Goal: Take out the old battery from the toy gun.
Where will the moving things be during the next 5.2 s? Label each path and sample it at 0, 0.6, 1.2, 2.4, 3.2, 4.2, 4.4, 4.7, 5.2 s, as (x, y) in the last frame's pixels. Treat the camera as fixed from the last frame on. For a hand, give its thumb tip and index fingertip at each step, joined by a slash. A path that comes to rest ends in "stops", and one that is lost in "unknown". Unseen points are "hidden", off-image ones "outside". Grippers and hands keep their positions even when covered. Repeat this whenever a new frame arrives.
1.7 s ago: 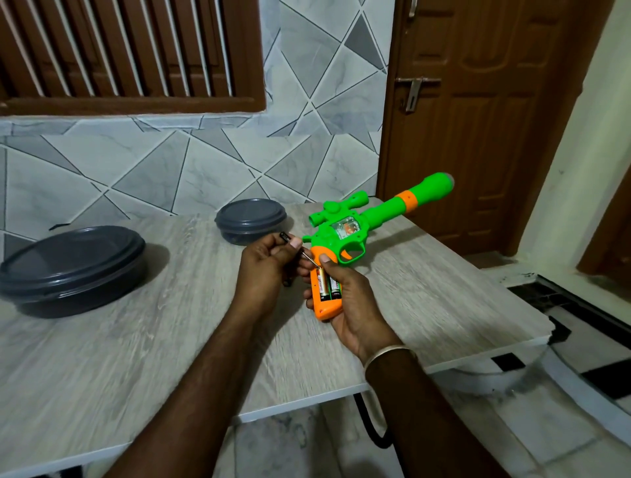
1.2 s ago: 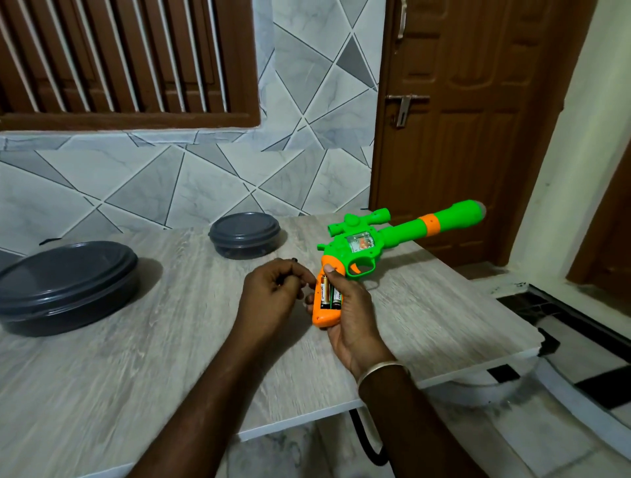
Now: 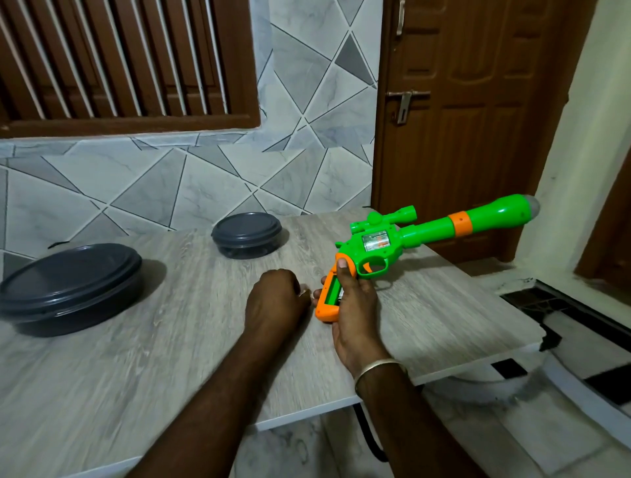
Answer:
green and orange toy gun: (389, 239) (379, 240) (368, 243) (369, 243) (365, 241) (362, 239) (362, 241) (357, 237) (369, 240)
small black screwdriver: (286, 266) (294, 255) (311, 262) (316, 265) (312, 260) (315, 251) (315, 251) (314, 252) (291, 264)
black and gold AA battery: (302, 279) (297, 296) stops
left hand: (305, 282)/(296, 292) (297, 255)/(293, 238) (316, 268)/(318, 259) (321, 269)/(325, 265) (309, 258)/(310, 256) (316, 256)/(318, 255) (318, 255)/(319, 254) (316, 248)/(319, 253) (280, 251)/(298, 244)
right hand: (337, 261)/(333, 267) (346, 265)/(320, 269) (341, 266)/(317, 266) (340, 266)/(320, 263) (338, 266)/(315, 267) (336, 264)/(314, 268) (334, 265)/(315, 269) (332, 265)/(307, 279) (338, 266)/(318, 272)

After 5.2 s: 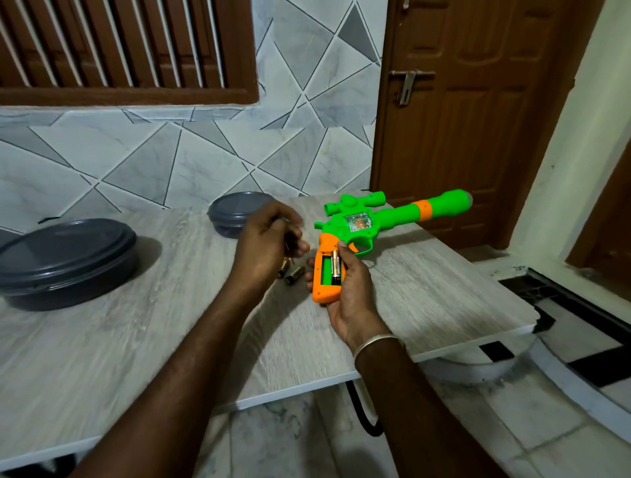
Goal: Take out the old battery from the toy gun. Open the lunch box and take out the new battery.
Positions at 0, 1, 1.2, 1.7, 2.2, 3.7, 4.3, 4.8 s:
green and orange toy gun: (370, 221) (375, 216) (373, 217) (370, 218) (371, 220) (366, 220) (374, 236) (390, 248)
small black screwdriver: (290, 242) (262, 235) (267, 244) (280, 265) (292, 286) (290, 278) (279, 281) (279, 281)
black and gold AA battery: (336, 267) (282, 237) (265, 285) (266, 288) hidden hidden (267, 274) (267, 274)
left hand: (280, 229)/(298, 222) (283, 240)/(279, 253) (271, 268)/(257, 279) (266, 266)/(258, 267) (299, 283)/(298, 277) (286, 258)/(285, 251) (368, 285)/(383, 241) (396, 279)/(403, 247)
right hand: (337, 246)/(316, 252) (341, 245)/(323, 249) (341, 246)/(319, 252) (339, 246)/(315, 253) (341, 245)/(315, 254) (338, 245)/(311, 257) (398, 255)/(393, 281) (423, 258)/(419, 284)

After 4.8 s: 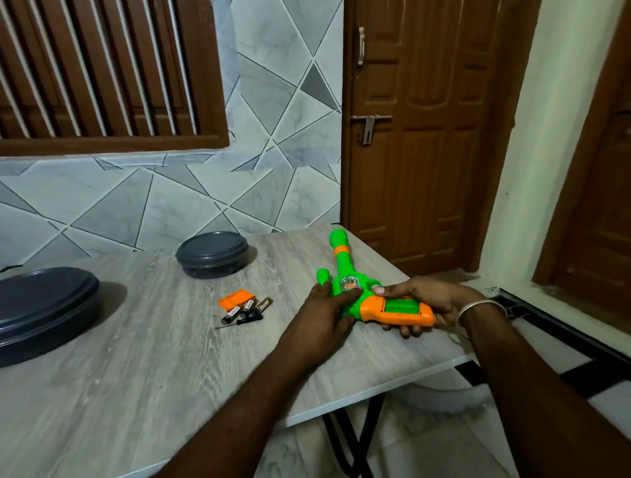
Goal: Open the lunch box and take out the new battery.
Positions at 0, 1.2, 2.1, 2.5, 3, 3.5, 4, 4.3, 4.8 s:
large translucent lunch box base: (41, 341) (41, 341) (24, 340) (81, 352) (121, 393) (131, 389) (128, 394) (113, 401) (121, 394)
large round gray lid: (32, 301) (32, 301) (17, 298) (83, 297) (128, 327) (138, 325) (142, 326) (143, 321) (145, 310)
left hand: (353, 313)/(359, 282) (238, 263)/(231, 244) outside (11, 316)/(23, 329) (53, 352)/(51, 368) (89, 305)/(66, 325) (97, 293)/(74, 317) (82, 283)/(71, 315) (60, 266)/(67, 303)
right hand: (376, 292)/(377, 317) (315, 238)/(303, 242) (46, 297)/(69, 293) (114, 293)/(149, 288) (152, 329)/(189, 314) (149, 334)/(177, 307) (153, 337)/(175, 310) (151, 334)/(174, 305) (181, 302)/(178, 293)

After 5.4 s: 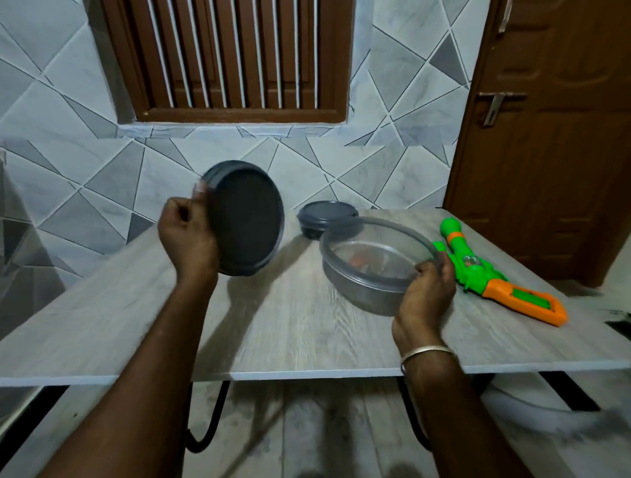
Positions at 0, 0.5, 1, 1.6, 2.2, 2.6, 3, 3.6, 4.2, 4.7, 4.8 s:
black and gold AA battery: (378, 272) (378, 272) (378, 272) hidden hidden (376, 222) (423, 276) hidden hidden hidden hidden
large translucent lunch box base: (377, 270) (428, 268) (463, 270) (463, 279) (463, 285) (459, 283) (443, 287) (435, 281) (420, 279) (413, 300) (407, 308)
large round gray lid: (242, 218) (282, 259) (271, 266) (271, 266) (271, 266) (271, 266) (271, 266) (264, 263) (316, 187) (364, 247) (374, 255)
left hand: (196, 182)/(202, 215) (323, 282)/(311, 284) (344, 263)/(337, 267) (377, 262)/(375, 260) (368, 263)/(369, 262) (373, 224)/(377, 227) (417, 282)/(428, 276) (338, 264)/(329, 265) (325, 190)/(317, 190) (327, 233)/(332, 230) (337, 234)/(344, 234)
right hand: (422, 265)/(440, 249) (475, 270)/(489, 255) (522, 272)/(527, 257) (524, 280)/(530, 261) (528, 283)/(531, 268) (521, 282)/(524, 266) (499, 276)/(506, 261) (490, 271)/(495, 255) (474, 267)/(482, 252) (460, 265)/(464, 250) (462, 263)/(463, 251)

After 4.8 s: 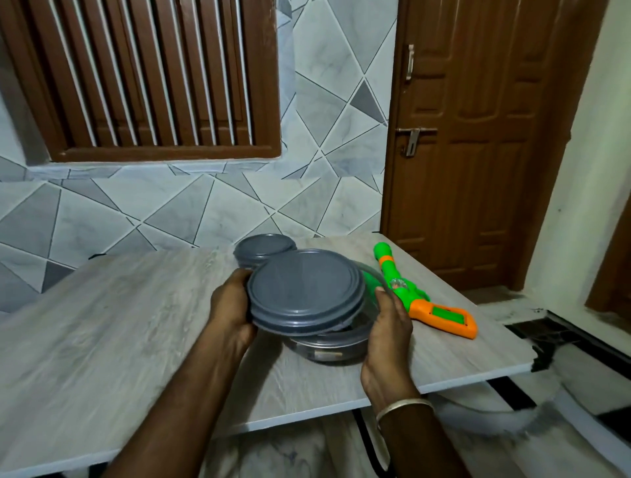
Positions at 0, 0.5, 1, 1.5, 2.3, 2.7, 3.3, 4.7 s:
large translucent lunch box base: (333, 340) (324, 349) (313, 353) (311, 351) (297, 357) (275, 367) (260, 377) (160, 292)
large round gray lid: (306, 288) (320, 293) (310, 292) (311, 290) (297, 293) (275, 301) (259, 312) (153, 262)
left hand: (260, 273)/(267, 272) (287, 281)/(288, 281) (264, 266)/(272, 272) (264, 271)/(277, 269) (252, 273)/(259, 276) (231, 281)/(235, 282) (218, 279)/(225, 285) (101, 261)/(103, 271)
right hand: (378, 291)/(380, 278) (377, 269)/(361, 267) (355, 279)/(351, 273) (356, 276)/(360, 263) (341, 277)/(341, 268) (319, 287)/(319, 276) (305, 288)/(307, 279) (179, 272)/(179, 278)

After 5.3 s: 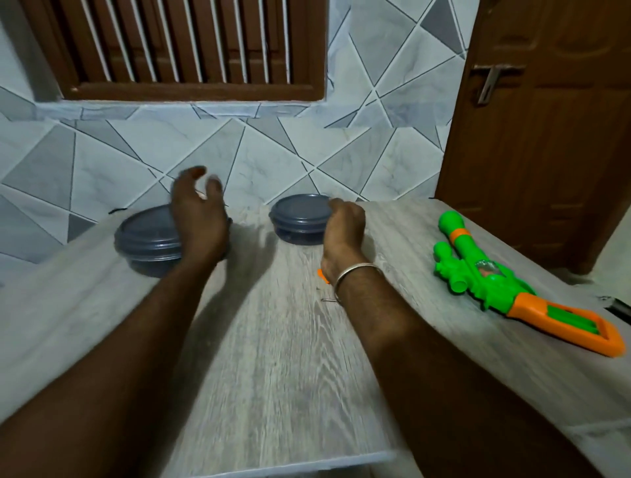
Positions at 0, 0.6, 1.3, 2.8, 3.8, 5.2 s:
small translucent lunch box base: (301, 233) (305, 230) (200, 413) outside outside (258, 427)
small round gray lid: (301, 208) (307, 206) (240, 270) (282, 304) (286, 297) (90, 344)
left hand: (211, 178)/(204, 172) (285, 203)/(280, 214) (200, 255)/(200, 254) (263, 255)/(232, 284) (251, 236)/(250, 274) (200, 314)/(214, 287)
right hand: (330, 202)/(331, 204) (325, 202)/(326, 206) (266, 264)/(286, 265) (320, 295)/(332, 285) (366, 284)/(333, 284) (344, 314)/(332, 292)

